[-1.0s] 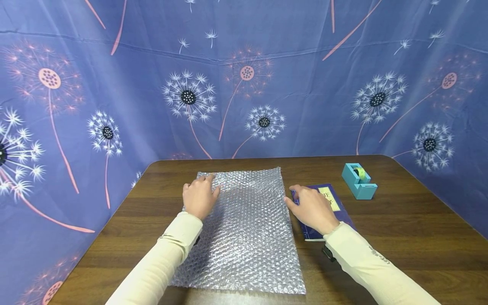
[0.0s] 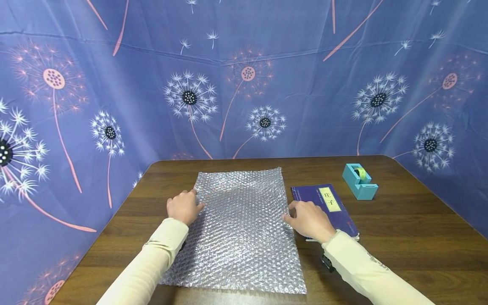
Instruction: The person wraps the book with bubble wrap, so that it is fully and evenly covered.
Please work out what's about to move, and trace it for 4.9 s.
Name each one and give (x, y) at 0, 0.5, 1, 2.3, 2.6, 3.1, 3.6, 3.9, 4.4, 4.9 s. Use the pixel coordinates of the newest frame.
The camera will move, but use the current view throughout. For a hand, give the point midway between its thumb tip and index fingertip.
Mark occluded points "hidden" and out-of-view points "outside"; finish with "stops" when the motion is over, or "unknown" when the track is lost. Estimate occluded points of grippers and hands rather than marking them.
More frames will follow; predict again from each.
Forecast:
left hand: (202, 201) (195, 211) (196, 215) (197, 208) (197, 208) (203, 202) (227, 195) (246, 196) (276, 201) (299, 209)
right hand: (291, 215) (289, 225) (289, 233) (288, 237) (288, 236) (288, 232) (303, 219) (316, 212) (336, 208) (346, 209)

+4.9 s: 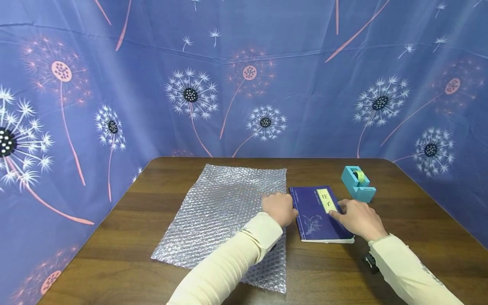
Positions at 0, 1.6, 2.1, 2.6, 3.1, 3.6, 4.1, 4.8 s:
dark blue book with yellow label: (319, 213) (320, 214) (322, 210) (321, 206) (314, 202) (304, 200) (289, 198) (265, 198)
left hand: (296, 209) (306, 213) (314, 209) (311, 203) (302, 205) (290, 201) (274, 199) (252, 199)
right hand: (343, 211) (343, 216) (342, 215) (343, 211) (341, 205) (331, 203) (315, 202) (291, 201)

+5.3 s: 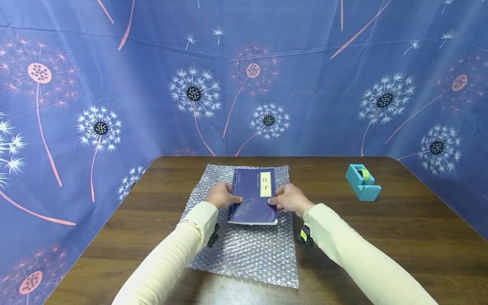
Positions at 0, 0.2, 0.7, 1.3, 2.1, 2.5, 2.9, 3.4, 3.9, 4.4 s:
clear bubble wrap sheet: (240, 226) (240, 226) (240, 226) (240, 226) (240, 226) (240, 226) (240, 226) (237, 217) (236, 212) (239, 207)
dark blue book with yellow label: (253, 196) (249, 198) (245, 201) stops
left hand: (240, 197) (236, 198) (234, 207) (232, 207) (241, 206) (248, 221) (251, 232) (252, 240) (254, 237) (246, 225)
right hand: (278, 200) (274, 202) (268, 206) (267, 206) (275, 216) (283, 233) (290, 245) (288, 250) (283, 235) (278, 218)

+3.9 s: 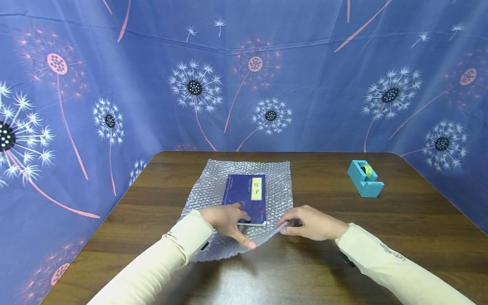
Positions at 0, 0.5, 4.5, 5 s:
clear bubble wrap sheet: (241, 216) (243, 209) (233, 200) (229, 200)
left hand: (256, 235) (248, 222) (253, 213) unknown
right hand: (285, 233) (280, 216) (280, 191) (268, 189)

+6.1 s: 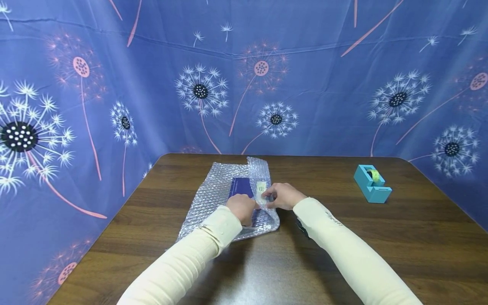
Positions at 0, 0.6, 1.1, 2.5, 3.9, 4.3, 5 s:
clear bubble wrap sheet: (232, 202) (234, 202) (242, 202) (257, 207) (256, 214) stops
dark blue book with yellow label: (248, 199) (250, 199) (258, 201) (270, 205) stops
left hand: (258, 219) (256, 219) (266, 223) (285, 231) (216, 230) (216, 234) (215, 240)
right hand: (268, 205) (269, 204) (279, 208) (291, 214) stops

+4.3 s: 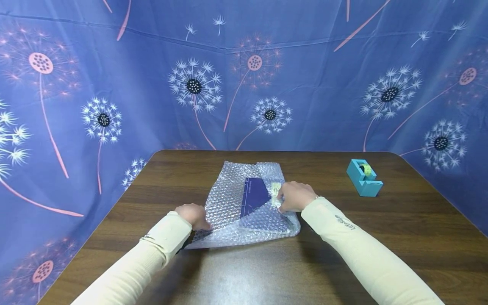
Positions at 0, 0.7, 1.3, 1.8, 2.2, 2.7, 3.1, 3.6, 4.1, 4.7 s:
clear bubble wrap sheet: (249, 208) (249, 208) (252, 208) (258, 207) (265, 204) stops
left hand: (208, 228) (207, 234) (222, 215) (247, 209) (265, 213) (275, 219) (275, 223) (275, 225) (275, 227) (279, 218)

